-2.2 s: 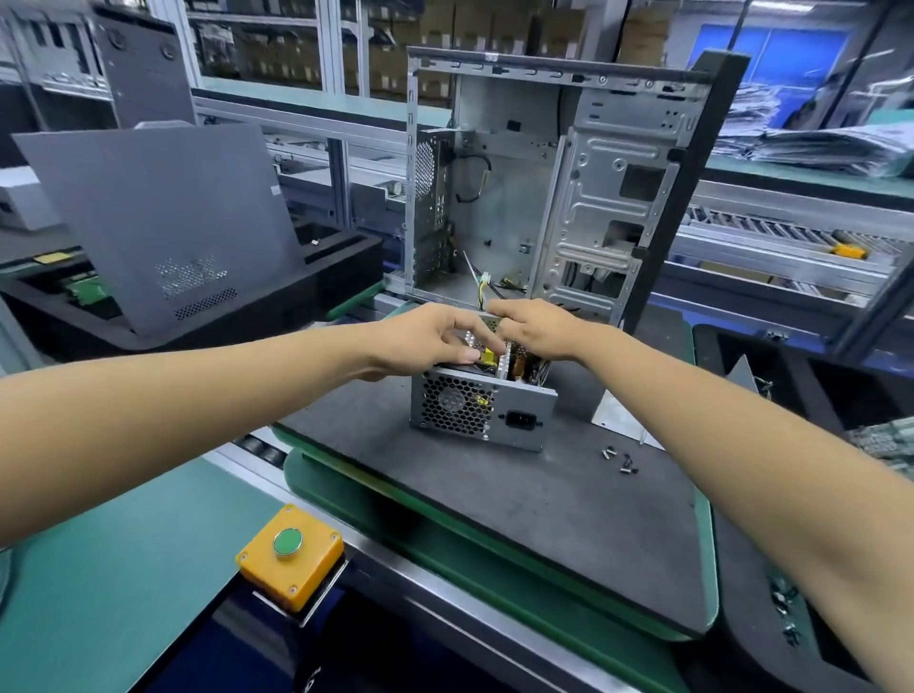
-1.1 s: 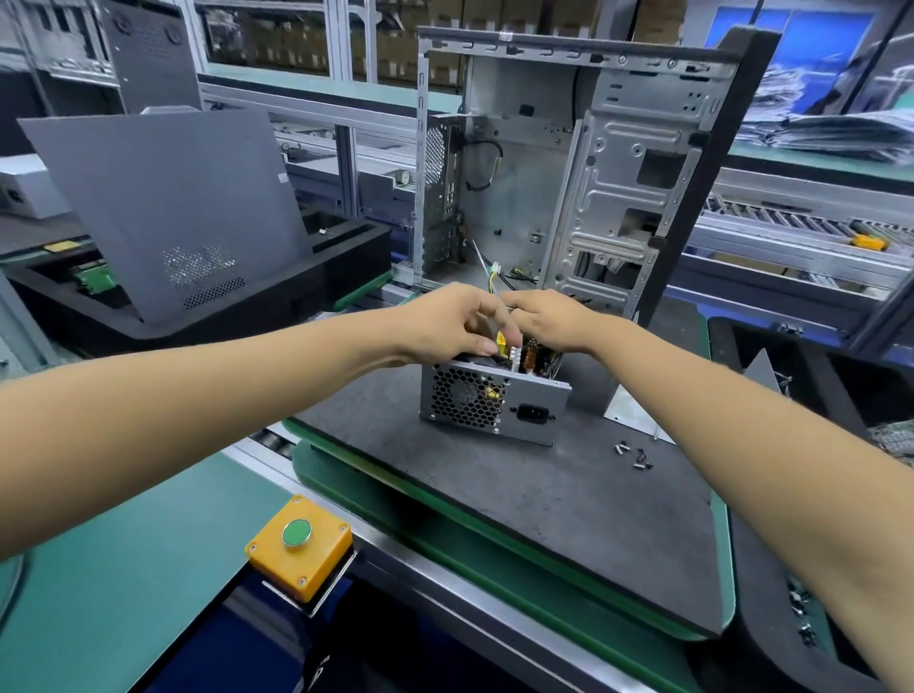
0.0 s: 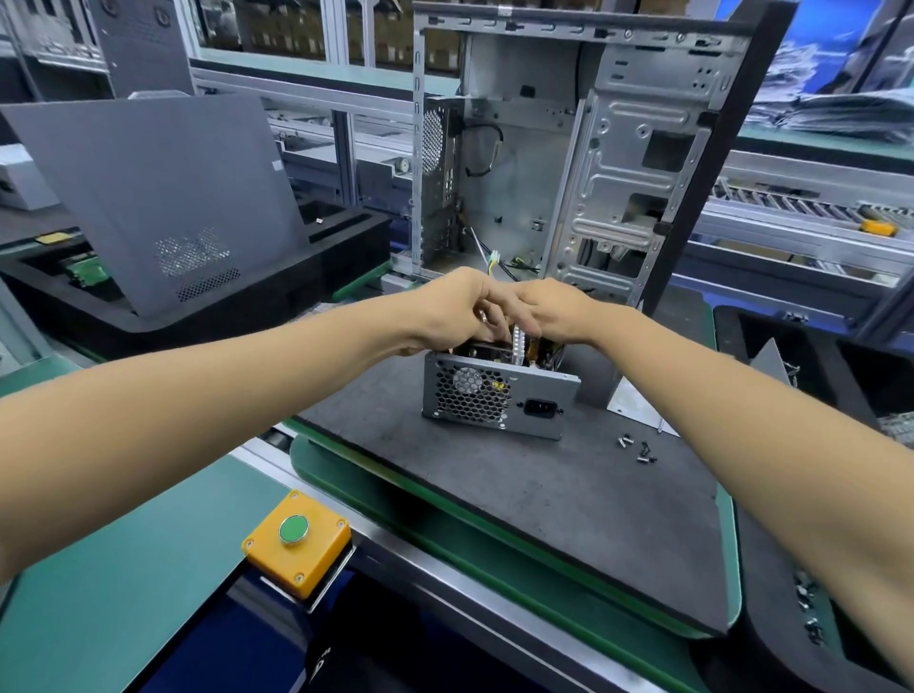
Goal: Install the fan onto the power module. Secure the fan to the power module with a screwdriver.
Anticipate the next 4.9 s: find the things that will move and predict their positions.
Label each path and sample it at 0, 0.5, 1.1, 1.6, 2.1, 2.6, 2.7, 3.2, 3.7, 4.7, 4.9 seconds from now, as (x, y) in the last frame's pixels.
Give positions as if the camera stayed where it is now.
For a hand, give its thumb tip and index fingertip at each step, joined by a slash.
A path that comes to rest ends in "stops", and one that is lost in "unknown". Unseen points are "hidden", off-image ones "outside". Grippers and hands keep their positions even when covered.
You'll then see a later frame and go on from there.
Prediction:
black cooling fan: (467, 379) (463, 375) (466, 390) (468, 392) (466, 391) (473, 397) (476, 397) hidden hidden (472, 398) (472, 398)
orange and black screwdriver: hidden hidden hidden hidden hidden (678, 386) (678, 386) (667, 377) (704, 367) (706, 289) (697, 278)
small silver screw: hidden hidden hidden hidden hidden hidden hidden hidden hidden (603, 315) (586, 293)
left hand: (487, 339)/(525, 335) (487, 333)/(526, 322) (504, 349)/(528, 355) (509, 345)/(523, 348) (495, 364)/(514, 338) (500, 375)/(528, 362) (502, 377)/(530, 365) (644, 427)/(637, 405) (619, 427)/(633, 425) (595, 318)/(595, 318) (573, 297)/(580, 297)
right hand: (502, 306)/(495, 319) (511, 309)/(503, 319) (516, 307)/(505, 312) (511, 304)/(499, 299) (512, 305)/(509, 306) (656, 288)/(660, 295) (675, 326)/(660, 329) (683, 356)/(649, 344) (709, 345)/(704, 346) (723, 285)/(722, 283) (711, 278)/(723, 280)

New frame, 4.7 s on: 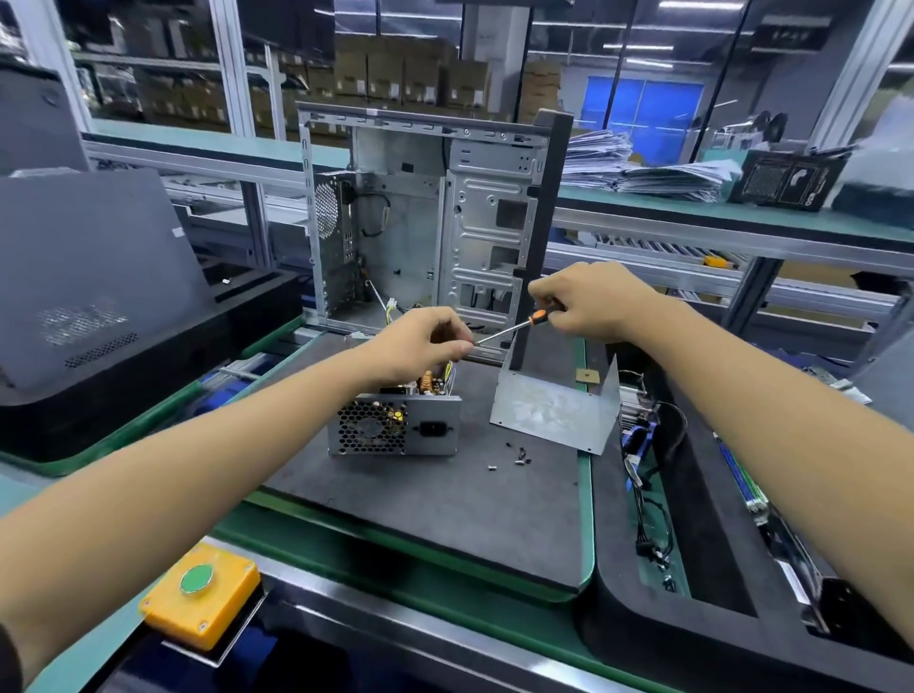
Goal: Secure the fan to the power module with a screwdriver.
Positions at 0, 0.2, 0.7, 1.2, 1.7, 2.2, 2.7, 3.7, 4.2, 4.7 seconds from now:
gray metal power module: (398, 410) (398, 410) (398, 410) (398, 410) (398, 410) (398, 410) (348, 441) (368, 413) (349, 339) (350, 319)
black cooling fan: (370, 427) (370, 427) (370, 427) (370, 427) (370, 427) (370, 427) (371, 427) (389, 401) (383, 368) (382, 362)
orange and black screwdriver: (537, 317) (527, 309) (508, 303) (491, 299) (467, 330) (455, 302) (463, 300) (470, 274) (456, 218) (444, 234)
small silver screw: (473, 344) (459, 328) (445, 320) (431, 308) (412, 333) (412, 340) (406, 357) (415, 346) (412, 299) (409, 316)
left hand: (467, 347)/(467, 347) (449, 332)/(453, 332) (435, 323)/(441, 321) (422, 316)/(428, 311) (403, 337)/(406, 334) (409, 345)/(411, 337) (411, 365)/(404, 367) (401, 375)/(406, 358) (398, 321)/(411, 339) (403, 313)/(406, 334)
right hand: (556, 314)/(556, 312) (547, 309)/(554, 310) (528, 301)/(533, 302) (517, 301)/(523, 309) (504, 324)/(491, 311) (479, 285)/(475, 284) (485, 281)/(486, 281) (490, 251)/(491, 255) (484, 197)/(471, 198) (464, 214)/(462, 215)

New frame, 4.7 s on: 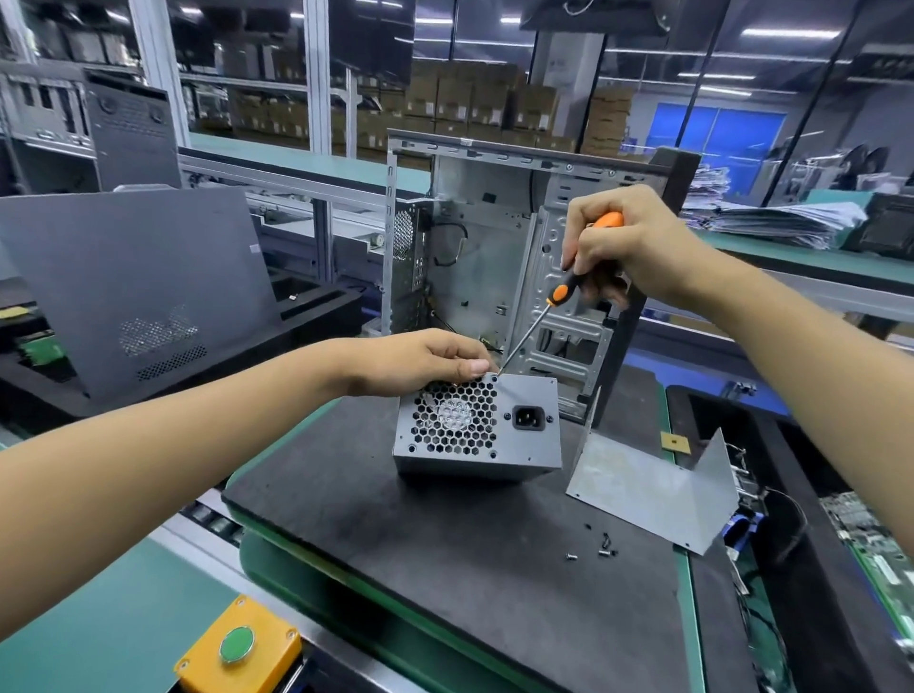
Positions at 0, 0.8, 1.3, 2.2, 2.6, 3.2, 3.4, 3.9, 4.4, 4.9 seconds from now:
black cooling fan: (454, 414) (455, 403) (457, 381) (456, 367) stops
orange and black screwdriver: (560, 293) (533, 296) (509, 276) (499, 272) (492, 270) (499, 277) (504, 275) (494, 280) stops
small silver screw: (497, 374) (493, 368) (491, 352) (486, 349) (486, 347) (488, 350) (487, 350) (484, 347) (483, 341) (481, 339)
left hand: (487, 368)/(486, 389) (490, 360)/(481, 387) (485, 346)/(486, 376) (484, 339)/(490, 362) (484, 340)/(486, 363) (484, 340)/(488, 363) (482, 338)/(487, 364) stops
right hand: (574, 265)/(572, 266) (550, 267)/(537, 267) (519, 249)/(511, 253) (498, 218)/(501, 215) (496, 231)/(480, 220) (493, 225)/(500, 213) (516, 227)/(499, 216) (508, 220)/(473, 213) (494, 219)/(460, 210) (493, 221)/(460, 217)

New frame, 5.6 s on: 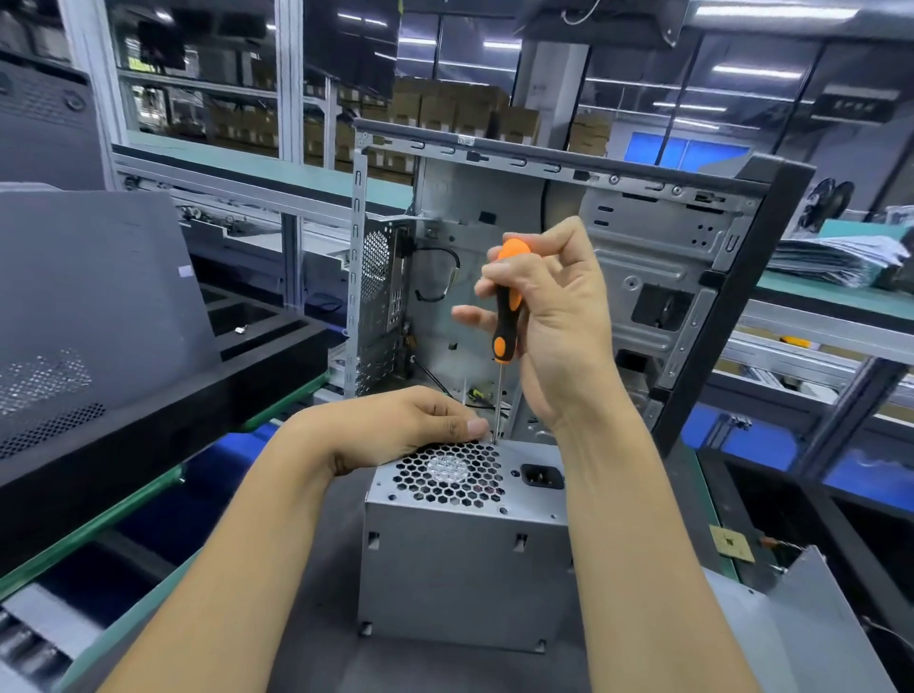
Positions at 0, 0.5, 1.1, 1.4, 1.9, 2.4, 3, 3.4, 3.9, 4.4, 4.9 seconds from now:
gray metal power module: (466, 544) (466, 542) (477, 563) stops
orange and black screwdriver: (503, 344) (502, 349) (542, 355) (542, 356) (544, 351) (546, 334) (463, 306) (452, 314) (450, 314) (461, 328) (463, 320)
small silver screw: outside outside outside outside (523, 619) (408, 436) (402, 425) (402, 434) (407, 431) (418, 446) (418, 442)
left hand: (489, 421)/(489, 462) (488, 423)/(488, 457) (576, 500)/(517, 477) outside outside (406, 437)/(398, 440) (386, 434)/(391, 442) (392, 439)/(391, 452) (401, 439)/(399, 457) (417, 457)/(394, 443) (438, 461)/(413, 426)
right hand: (483, 265)/(519, 257) (479, 268)/(483, 259) (553, 284)/(553, 261) (565, 287)/(561, 264) (565, 287)/(560, 268) (571, 250)/(573, 242) (496, 214)/(498, 204) (478, 226)/(479, 214) (471, 220)/(469, 210) (473, 245)/(472, 233) (482, 235)/(480, 224)

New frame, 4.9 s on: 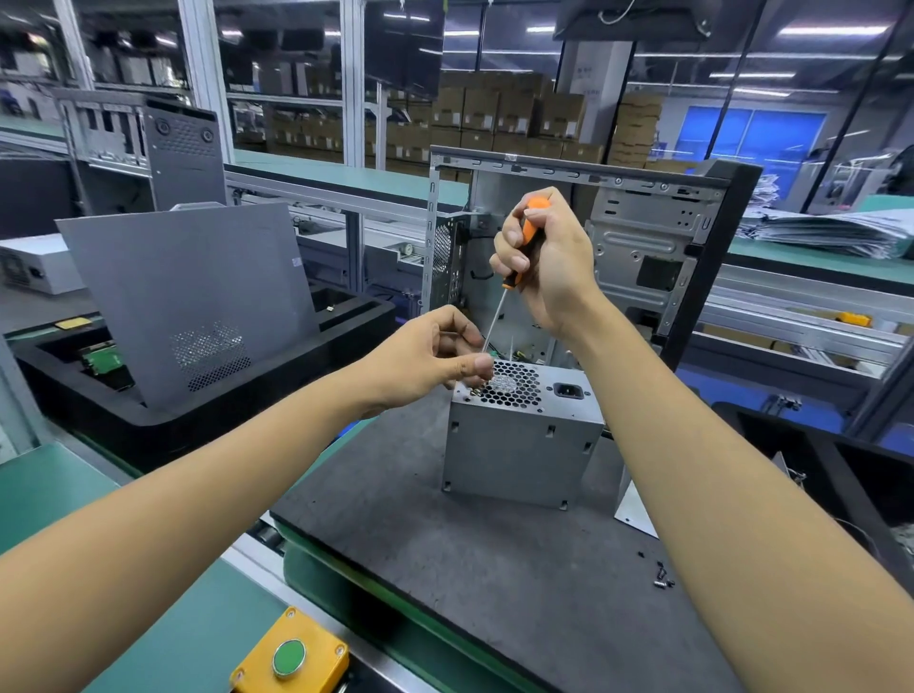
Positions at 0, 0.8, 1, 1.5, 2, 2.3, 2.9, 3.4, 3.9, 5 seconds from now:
orange and black screwdriver: (510, 279) (499, 277) (491, 290) (477, 306) (478, 305) (476, 307) (471, 313) (475, 312) (473, 316) (462, 310)
small silver screw: (481, 357) (475, 361) (473, 373) (473, 394) (470, 392) (471, 394) (469, 397) (469, 401) (468, 402) (464, 395)
left hand: (495, 361)/(478, 347) (484, 369)/(469, 368) (481, 383)/(466, 380) (489, 398)/(463, 395) (489, 384)/(469, 397) (490, 393)/(464, 399) (476, 400)/(462, 403) (464, 380)/(460, 374) (485, 359)/(481, 377) (480, 354)/(480, 366)
right hand: (522, 225)/(520, 219) (506, 220)/(503, 212) (495, 234)/(489, 224) (475, 256)/(470, 240) (470, 252)/(469, 235) (462, 255)/(468, 239) (453, 258)/(466, 247) (471, 259)/(456, 248) (471, 261)/(460, 252) (460, 250)/(441, 249)

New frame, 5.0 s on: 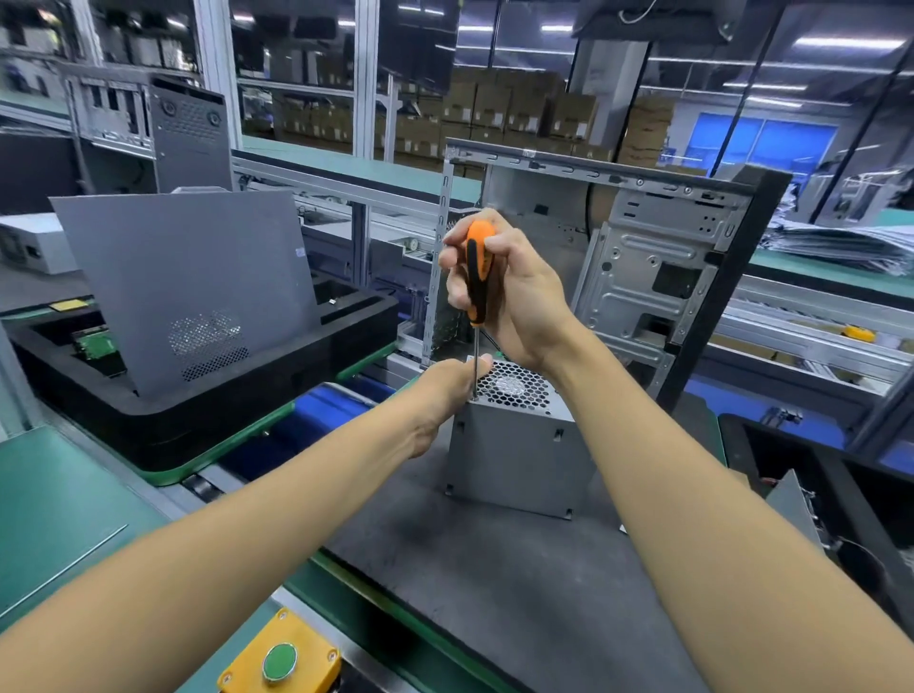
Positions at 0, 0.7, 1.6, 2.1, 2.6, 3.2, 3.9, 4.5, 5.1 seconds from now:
orange and black screwdriver: (476, 310) (484, 316) (482, 316) (485, 315) (479, 315) (490, 312) (492, 321) (478, 323) (480, 325)
right hand: (476, 247)/(456, 245) (466, 270)/(497, 247) (475, 253)/(487, 245) (478, 255)/(477, 244) (481, 264)/(443, 243) (506, 270)/(485, 265) (509, 280)/(487, 271) (496, 285)/(478, 266) (494, 277)/(482, 260)

